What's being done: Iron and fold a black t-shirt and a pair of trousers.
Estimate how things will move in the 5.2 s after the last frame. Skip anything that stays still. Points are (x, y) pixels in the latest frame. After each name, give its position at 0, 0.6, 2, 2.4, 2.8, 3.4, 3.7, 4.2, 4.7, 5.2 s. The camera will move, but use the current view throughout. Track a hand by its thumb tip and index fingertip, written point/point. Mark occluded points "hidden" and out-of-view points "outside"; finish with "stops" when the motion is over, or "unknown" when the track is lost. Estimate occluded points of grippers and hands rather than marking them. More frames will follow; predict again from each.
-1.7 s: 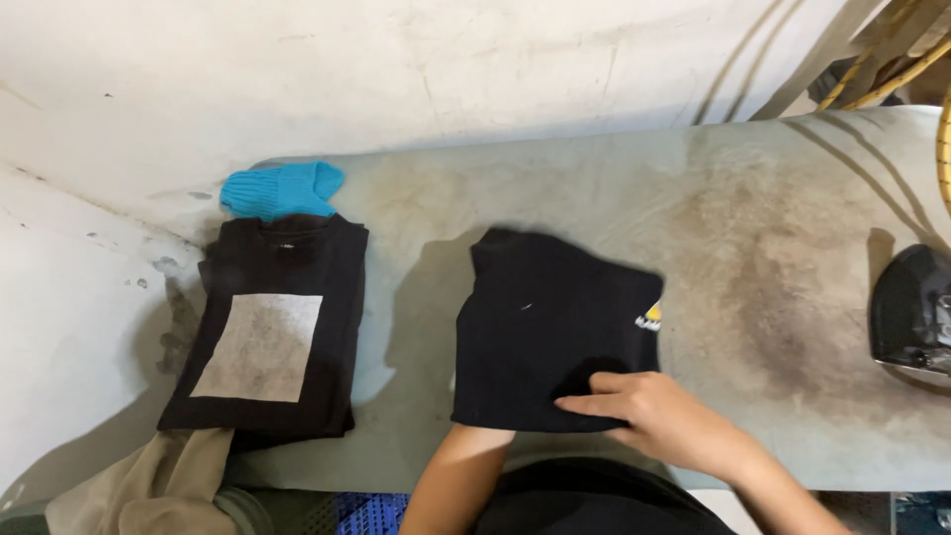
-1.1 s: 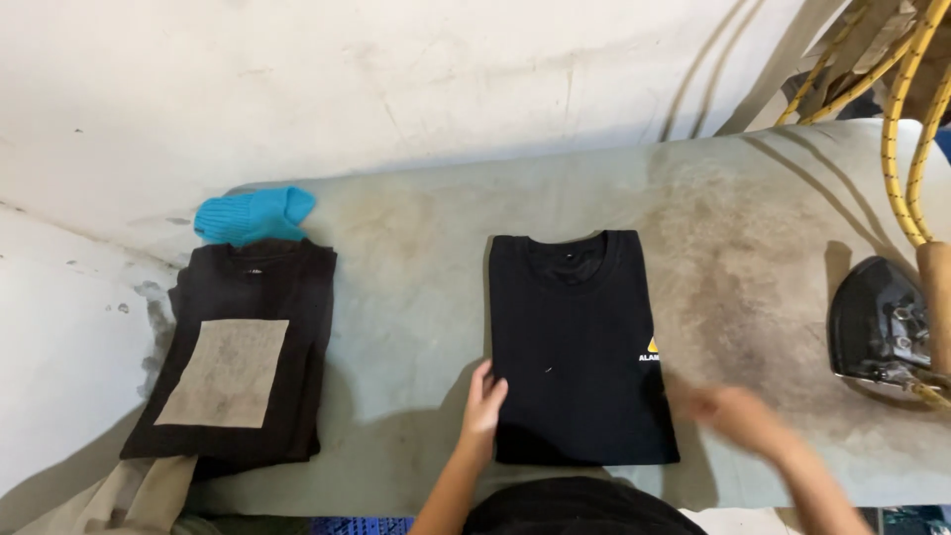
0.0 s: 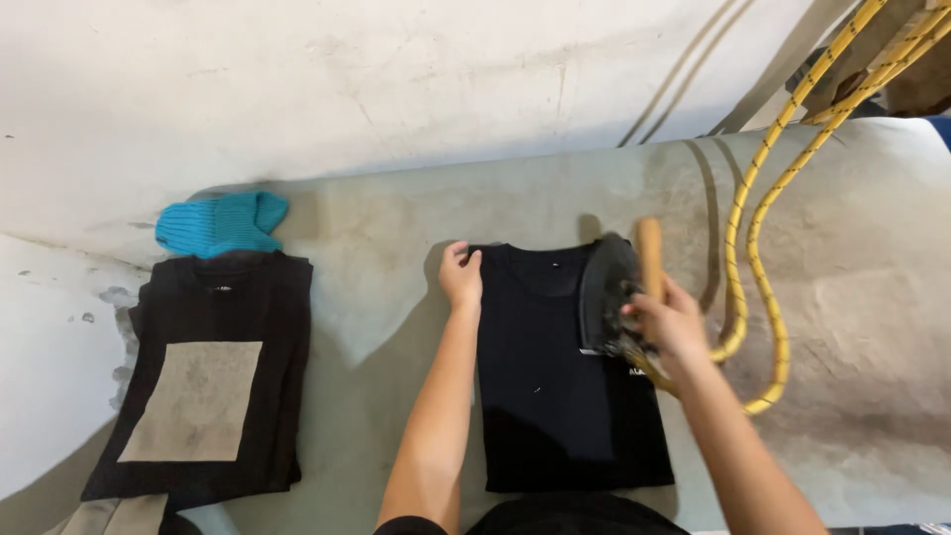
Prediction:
black t-shirt with small yellow logo: (568, 372) (568, 372) (568, 372) (568, 372) (568, 372) (569, 370) (563, 388) (353, 380) (240, 353) (226, 351)
black steam iron with wooden handle: (620, 297) (596, 371) (561, 412) (681, 400) (750, 392) (735, 411) stops
left hand: (478, 252)/(465, 244) (497, 409)/(487, 388) (494, 468)/(488, 453) (488, 471)/(482, 456) (511, 451)/(486, 433) (508, 447)/(500, 428) (486, 453)/(485, 427) (270, 486)/(279, 440) (179, 428)/(154, 403) (157, 440)/(141, 416)
right hand: (638, 298)/(637, 273) (613, 375)/(613, 359) (566, 417)/(575, 387) (703, 402)/(704, 392) (760, 387)/(800, 346) (591, 263)/(587, 230) (590, 302)/(579, 276) (384, 290)/(376, 276) (263, 310)/(246, 285) (269, 462)/(258, 449)

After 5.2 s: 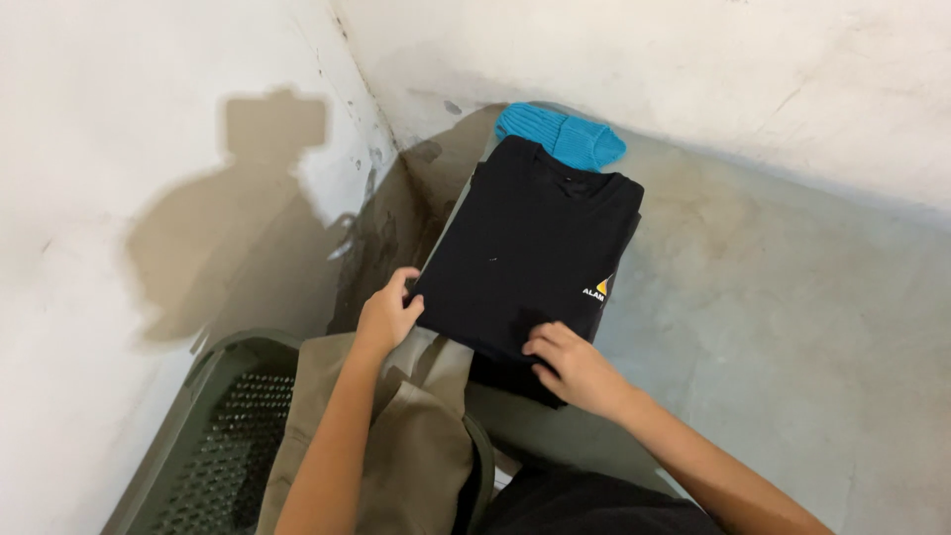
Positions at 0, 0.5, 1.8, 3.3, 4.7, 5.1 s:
khaki trousers: (389, 438) (388, 458) (748, 378) (885, 459) outside outside
left hand: (422, 299)/(415, 272) (381, 448)/(318, 414) (614, 513)/(618, 499) outside/(893, 526) outside outside
right hand: (537, 370)/(529, 353) (527, 390)/(511, 347) (762, 387)/(731, 364) outside outside outside

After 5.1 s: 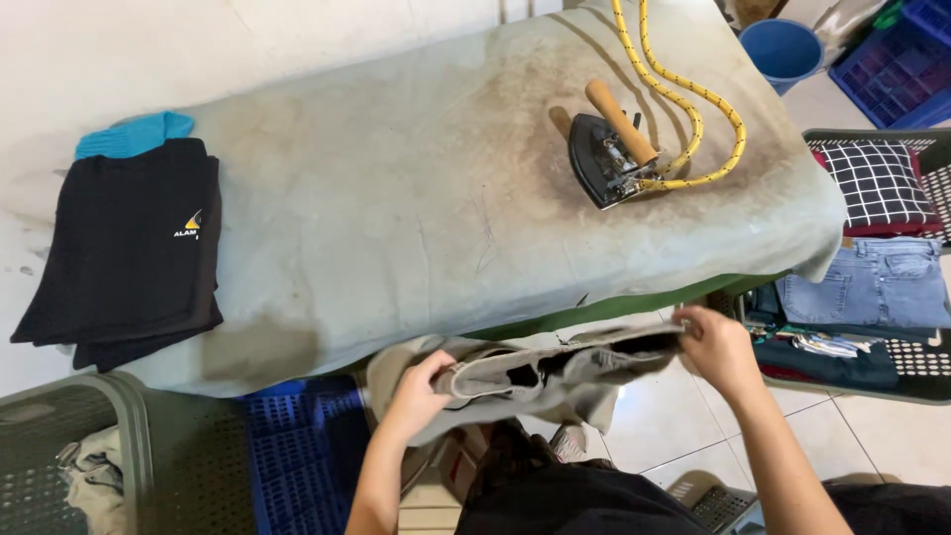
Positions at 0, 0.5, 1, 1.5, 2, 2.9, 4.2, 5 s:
khaki trousers: (542, 383) (544, 359) (523, 366) (451, 246) (453, 235) (457, 213) (431, 296) (526, 332)
left hand: (459, 392)/(452, 367) (418, 405)/(400, 379) (384, 398)/(396, 375) (395, 251)/(374, 208) (416, 190)/(410, 175) (408, 182)/(406, 184) (408, 287)/(411, 267) (492, 381)/(469, 338)
right hand: (682, 344)/(675, 315) (681, 302)/(673, 261) (667, 288)/(649, 285) (502, 223)/(509, 172) (492, 197)/(496, 193) (481, 170)/(490, 155) (466, 313)/(464, 292) (575, 324)/(582, 295)

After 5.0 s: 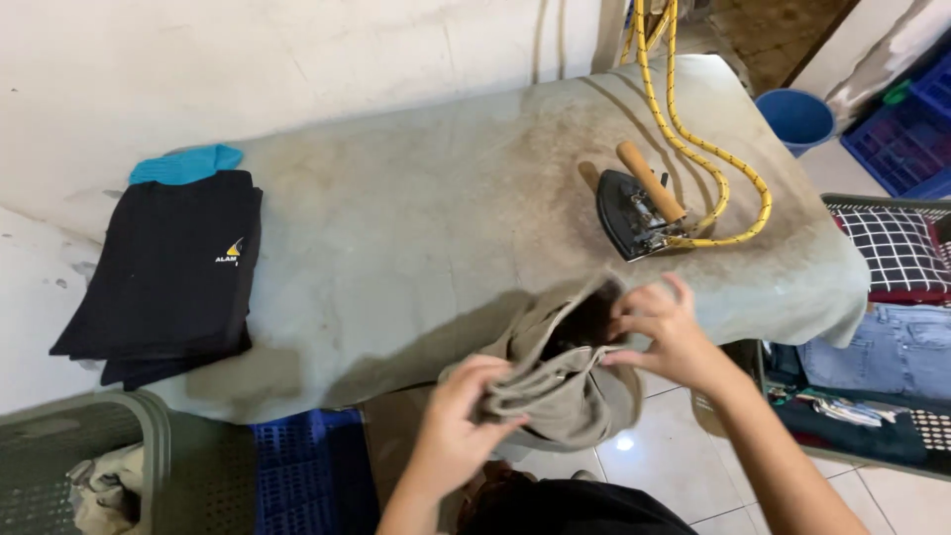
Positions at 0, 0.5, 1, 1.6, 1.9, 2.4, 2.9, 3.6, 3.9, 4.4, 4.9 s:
khaki trousers: (562, 372) (555, 352) (525, 294) (486, 150) (480, 236) (473, 214) (492, 242) (480, 242) (480, 242) (479, 243) (474, 232)
left hand: (530, 418)/(511, 374) (413, 356)/(396, 318) (385, 273)/(371, 242) (352, 33)/(345, 14) (393, 131)/(366, 127) (432, 231)/(406, 213) (461, 348)/(462, 347) (434, 294)/(425, 274) (441, 228)/(421, 205) (408, 153)/(394, 161) (400, 166)/(374, 164)
right hand: (608, 366)/(616, 339) (698, 308)/(701, 282) (682, 202)/(679, 187) outside (540, 84)/(544, 74) (498, 225)/(499, 195) (557, 306)/(561, 318) (522, 255)/(530, 231) (502, 203)/(507, 175) (512, 132)/(529, 130) (541, 138)/(553, 115)

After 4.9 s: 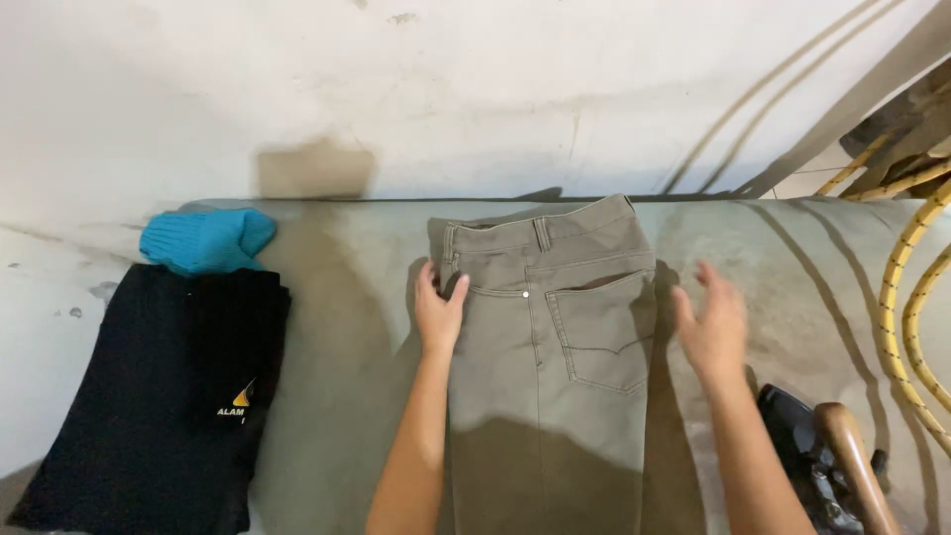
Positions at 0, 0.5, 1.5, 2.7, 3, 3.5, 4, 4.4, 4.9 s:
black steam iron with wooden handle: (820, 464) (790, 477) (590, 252) (494, 295) (473, 259) (476, 390) (498, 531) (493, 519) outside
khaki trousers: (547, 379) (563, 391) stops
left hand: (463, 279)/(430, 266) (486, 413)/(461, 386) (475, 260)/(459, 259) (488, 451)/(484, 454) (489, 452)/(486, 455) (480, 462)/(479, 460) outside outside outside
right hand: (677, 294)/(703, 263) (820, 481)/(838, 481) (589, 236)/(605, 211) (516, 282)/(533, 245) (480, 233)/(496, 204) (500, 353)/(507, 297) (513, 460)/(521, 406) (499, 436)/(511, 389) (667, 519)/(684, 477)

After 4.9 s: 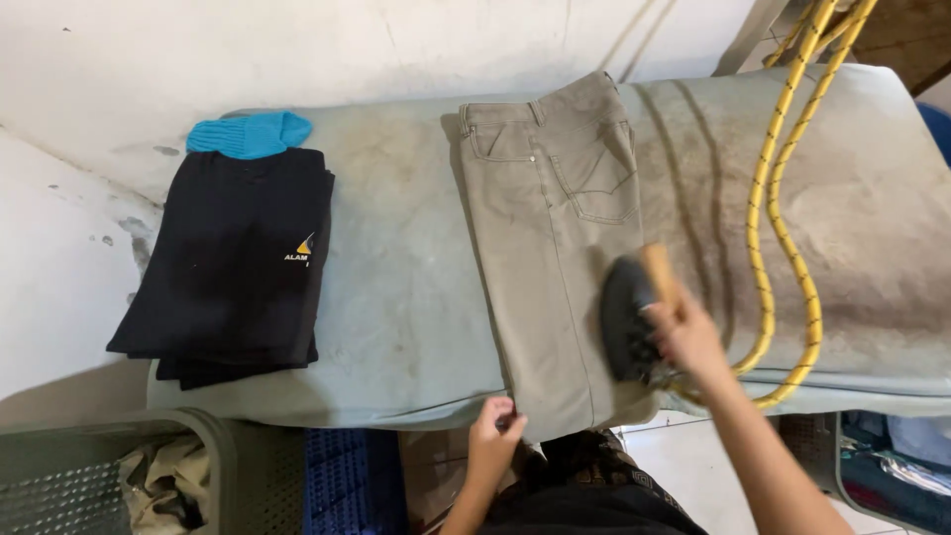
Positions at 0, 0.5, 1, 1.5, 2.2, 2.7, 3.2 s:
black steam iron with wooden handle: (639, 318) (573, 266) (519, 274) (703, 277) (713, 240) stops
khaki trousers: (557, 260) (557, 260) (557, 260) (557, 260) (553, 269) (543, 244) (549, 241)
left hand: (525, 422)/(514, 409) (523, 406)/(516, 415) (514, 410)/(512, 417) (513, 406)/(511, 411) (509, 344)/(497, 327) (449, 106)/(435, 96) (529, 342)/(518, 344)
right hand: (652, 309)/(663, 284) (580, 269)/(593, 235) (504, 274)/(503, 241) (711, 279)/(710, 256) (652, 340)/(657, 346) (612, 109)/(601, 105) (610, 330)/(626, 292)

